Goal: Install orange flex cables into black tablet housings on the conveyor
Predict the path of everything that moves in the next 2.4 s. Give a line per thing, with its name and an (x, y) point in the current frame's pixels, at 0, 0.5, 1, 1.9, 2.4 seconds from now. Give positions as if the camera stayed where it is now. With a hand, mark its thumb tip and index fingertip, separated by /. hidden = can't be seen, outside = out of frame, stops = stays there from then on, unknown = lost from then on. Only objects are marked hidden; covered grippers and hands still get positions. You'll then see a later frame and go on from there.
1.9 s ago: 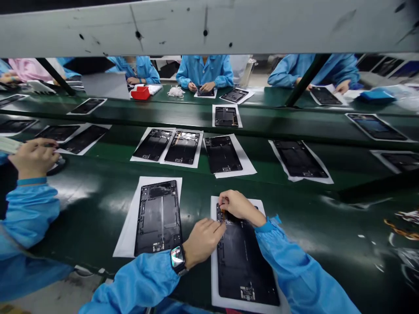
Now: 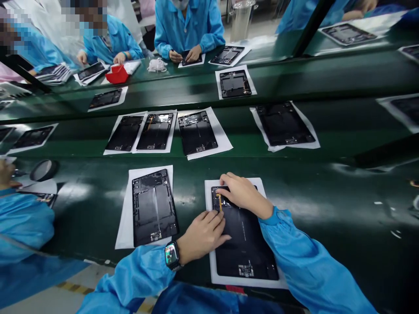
left hand: (228, 235)/(225, 221) (218, 237)/(222, 226) (215, 234)/(219, 215) (213, 241)/(216, 213) (213, 241)/(216, 213)
right hand: (220, 188)/(222, 185) (243, 224)/(243, 229) (226, 228)/(223, 231) (219, 232)/(216, 232) (219, 230)/(222, 236)

